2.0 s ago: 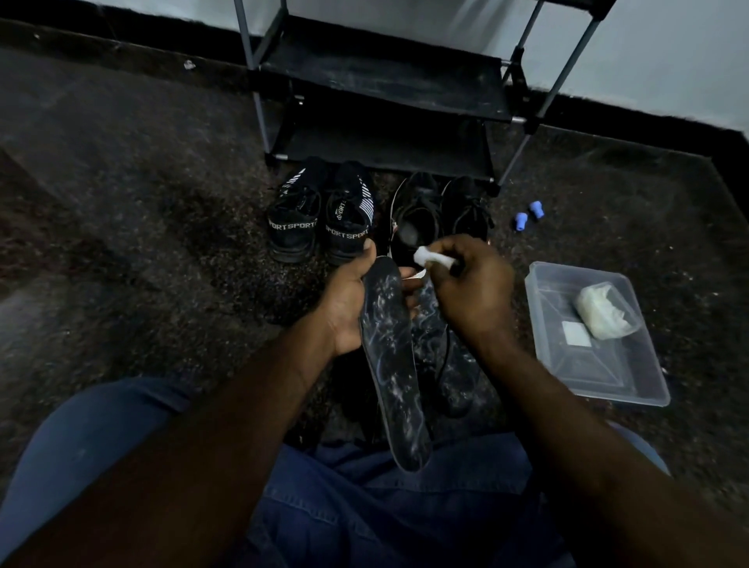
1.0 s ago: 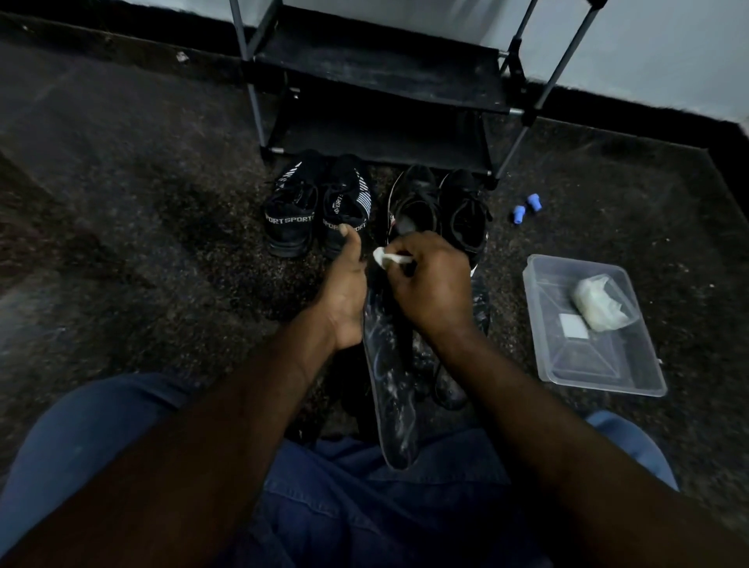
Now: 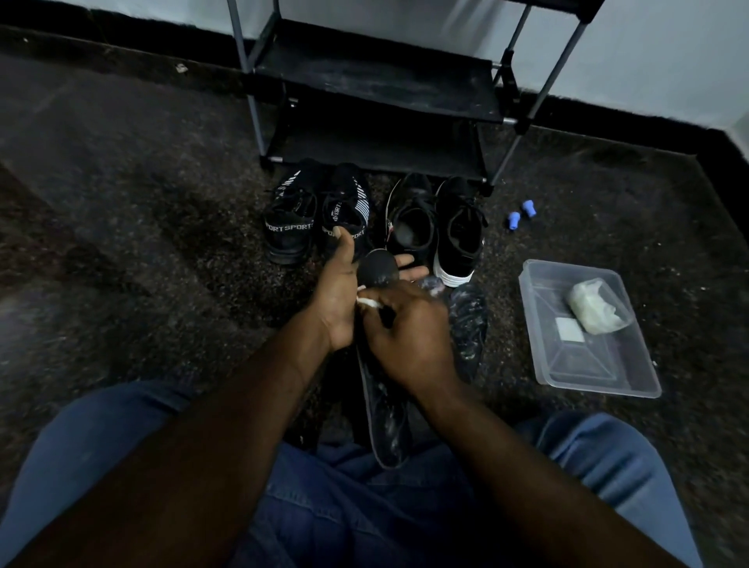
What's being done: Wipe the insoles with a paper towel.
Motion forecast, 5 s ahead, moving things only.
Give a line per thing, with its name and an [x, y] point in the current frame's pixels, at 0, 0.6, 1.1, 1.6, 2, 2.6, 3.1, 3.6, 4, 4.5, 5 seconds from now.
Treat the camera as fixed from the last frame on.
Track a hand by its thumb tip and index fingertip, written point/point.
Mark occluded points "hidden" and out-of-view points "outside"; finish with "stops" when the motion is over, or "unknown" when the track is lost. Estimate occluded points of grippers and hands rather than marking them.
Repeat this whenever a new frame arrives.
black insole: [374, 358] [382, 360] [385, 363] [384, 359] [386, 359] [384, 357] [383, 358] [386, 354] [388, 364] [383, 347] [390, 320]
small folded white paper towel: [367, 301] [394, 273] [395, 264] [394, 280] [393, 281] [393, 278] [387, 266] [387, 298] [399, 276] [404, 307] [418, 281]
left hand: [341, 226]/[410, 266] [376, 239]/[418, 270] [380, 242]/[419, 270] [377, 240]/[418, 269] [377, 243]/[418, 273] [377, 244]/[415, 274] [367, 235]/[412, 266] [372, 244]/[410, 265] [384, 247]/[419, 275] [365, 236]/[409, 260] [365, 230]/[441, 263]
right hand: [371, 306]/[359, 294] [409, 287]/[396, 274] [410, 272]/[395, 262] [401, 292]/[393, 280] [399, 288]/[393, 278] [397, 285]/[392, 275] [390, 271]/[382, 261] [399, 306]/[388, 294] [411, 283]/[400, 270] [402, 308]/[399, 300] [414, 280]/[414, 274]

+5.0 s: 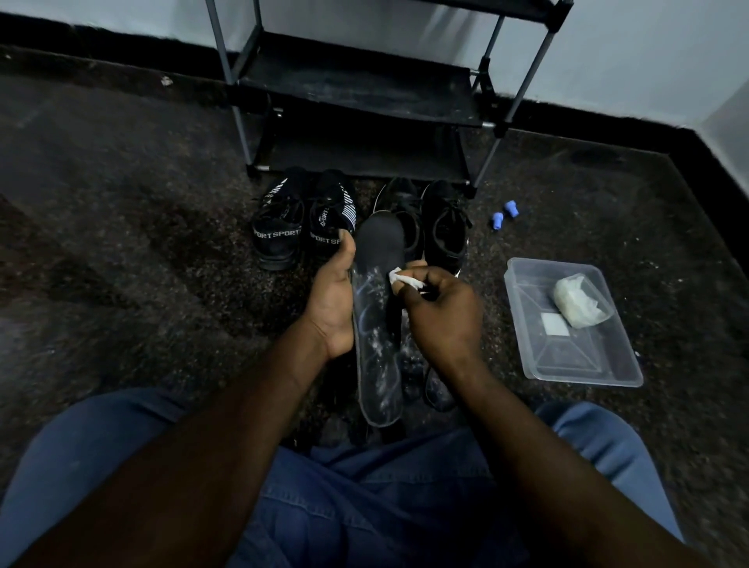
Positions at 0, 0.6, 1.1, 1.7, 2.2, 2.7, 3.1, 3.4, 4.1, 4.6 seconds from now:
small folded white paper towel: [403, 280] [393, 268] [375, 271] [385, 254] [378, 272] [380, 264] [412, 266] [390, 293] [372, 270] [393, 276]
left hand: [349, 233]/[423, 262] [360, 241]/[412, 268] [346, 241]/[403, 268] [347, 235]/[404, 262] [353, 228]/[402, 259] [365, 232]/[405, 263] [363, 236]/[411, 261] [356, 234]/[411, 273] [357, 234]/[399, 263] [359, 238]/[400, 259]
right hand: [398, 280]/[398, 274] [395, 267]/[391, 257] [375, 270]/[371, 263] [387, 253]/[389, 249] [387, 277]/[381, 267] [383, 273]/[381, 262] [416, 270]/[413, 260] [406, 300]/[394, 288] [373, 274]/[371, 268] [397, 279]/[394, 271]

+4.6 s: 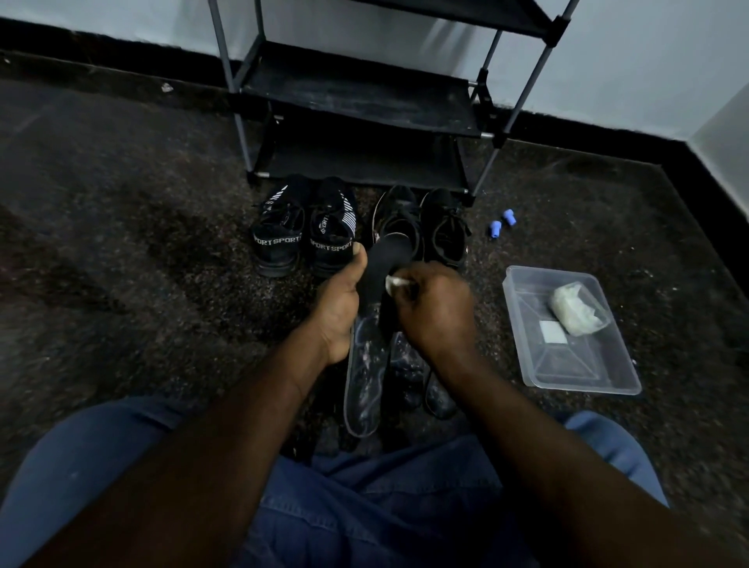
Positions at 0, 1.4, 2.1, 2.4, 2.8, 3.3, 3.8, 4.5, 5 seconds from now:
black insole: [371, 333] [371, 338] [385, 312] [386, 315] [381, 324] [381, 323] [386, 309] [384, 312] [381, 318]
small folded white paper towel: [396, 283] [407, 310] [439, 283] [409, 308] [396, 295] [395, 296] [442, 298] [392, 316] [393, 301]
left hand: [362, 246]/[402, 267] [368, 250]/[417, 281] [382, 254]/[424, 280] [389, 262]/[423, 291] [384, 262]/[420, 303] [386, 259]/[415, 302] [373, 257]/[416, 282] [375, 254]/[411, 283] [361, 256]/[413, 286]
right hand: [399, 286]/[397, 279] [402, 307]/[402, 308] [445, 292]/[443, 281] [411, 312]/[409, 304] [394, 294]/[397, 291] [395, 294]/[398, 290] [445, 297]/[443, 295] [410, 334]/[399, 319] [399, 311]/[393, 303]

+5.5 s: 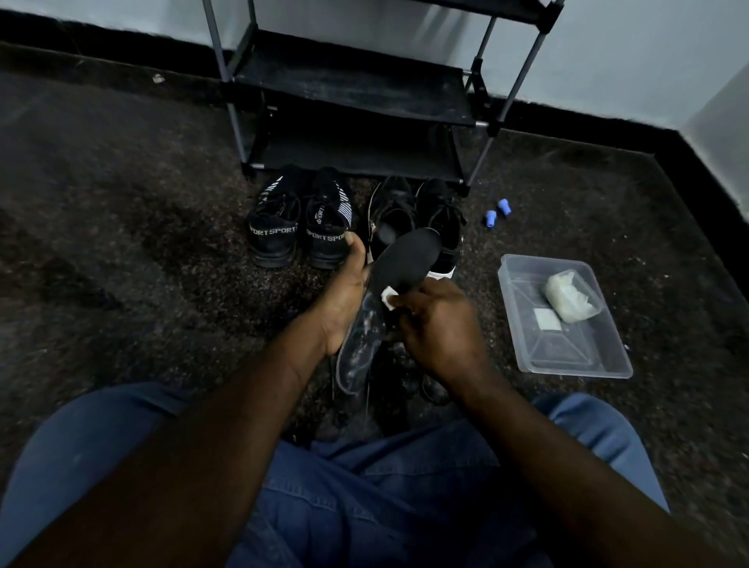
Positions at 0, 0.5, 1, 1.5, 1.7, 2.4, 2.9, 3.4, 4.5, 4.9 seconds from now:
black insole: [374, 308] [369, 302] [370, 303] [374, 289] [371, 298] [374, 296] [367, 283] [366, 294] [347, 262] [347, 262]
small folded white paper towel: [390, 297] [368, 280] [373, 286] [395, 277] [373, 285] [392, 277] [366, 295] [364, 276] [341, 334] [338, 291]
left hand: [352, 236]/[416, 265] [353, 227]/[397, 263] [359, 231]/[392, 270] [352, 227]/[374, 259] [361, 226]/[395, 265] [357, 226]/[395, 263] [335, 226]/[395, 258] [357, 236]/[399, 273] [311, 221]/[370, 239] [311, 220]/[373, 235]
right hand: [405, 311]/[395, 300] [376, 298]/[368, 285] [380, 302]/[372, 289] [409, 295]/[401, 286] [381, 301]/[370, 294] [400, 293]/[394, 281] [379, 308]/[369, 300] [369, 286]/[358, 273] [345, 343]/[337, 334] [340, 299]/[332, 288]

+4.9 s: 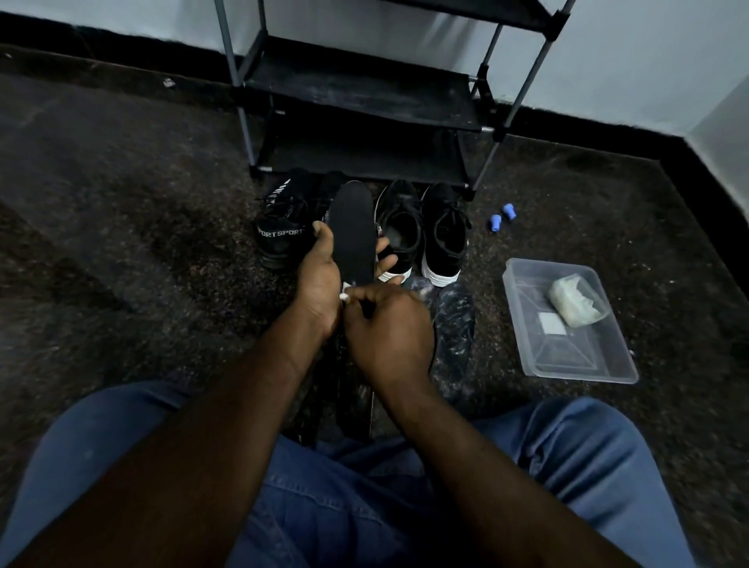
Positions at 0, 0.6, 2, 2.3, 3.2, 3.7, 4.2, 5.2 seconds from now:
black insole: [355, 263] [332, 256] [359, 231] [359, 236] [370, 238] [392, 249] [381, 245] [382, 242]
small folded white paper towel: [346, 292] [349, 331] [379, 310] [358, 313] [383, 316] [402, 260] [373, 327] [371, 315]
left hand: [320, 223]/[381, 238] [292, 219]/[357, 228] [329, 223]/[390, 236] [332, 227]/[390, 242] [341, 230]/[401, 245] [377, 239]/[420, 257] [360, 238]/[408, 254] [356, 236]/[400, 253]
right hand: [349, 300]/[341, 289] [362, 342]/[353, 331] [391, 319]/[383, 305] [369, 326]/[360, 310] [394, 323]/[389, 315] [414, 267]/[408, 259] [382, 343]/[376, 334] [379, 328]/[371, 316]

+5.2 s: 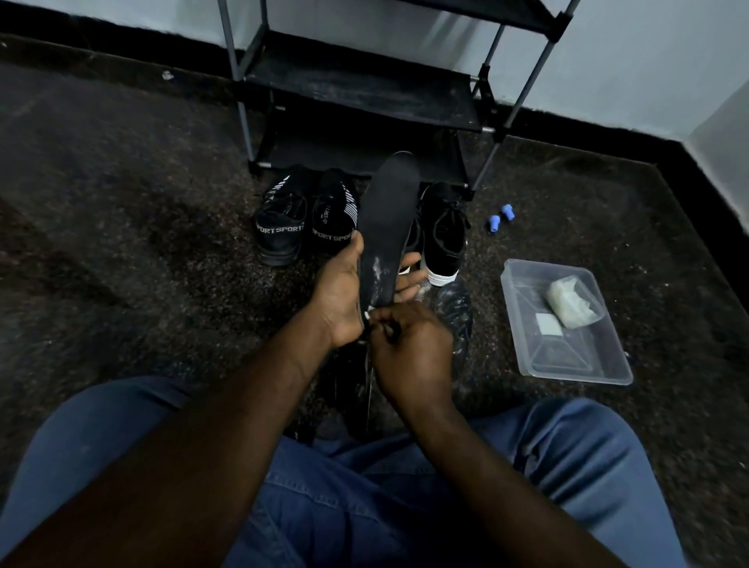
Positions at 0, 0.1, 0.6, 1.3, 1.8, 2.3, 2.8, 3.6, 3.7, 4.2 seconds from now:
small folded white paper towel: [370, 313] [362, 310] [369, 310] [366, 297] [365, 304] [424, 280] [366, 298] [385, 288] [388, 287] [368, 284]
left hand: [356, 234]/[400, 251] [358, 235]/[401, 251] [361, 237]/[403, 255] [358, 236]/[408, 253] [354, 232]/[402, 249] [358, 230]/[404, 242] [360, 233]/[406, 250] [368, 237]/[414, 258] [368, 238]/[421, 261] [361, 237]/[408, 249]
right hand: [378, 326]/[370, 314] [374, 321]/[367, 309] [379, 317]/[370, 308] [373, 301]/[367, 290] [377, 312]/[369, 302] [432, 284]/[434, 281] [381, 310]/[369, 294] [397, 298]/[391, 286] [401, 297]/[394, 284] [377, 300]/[369, 289]

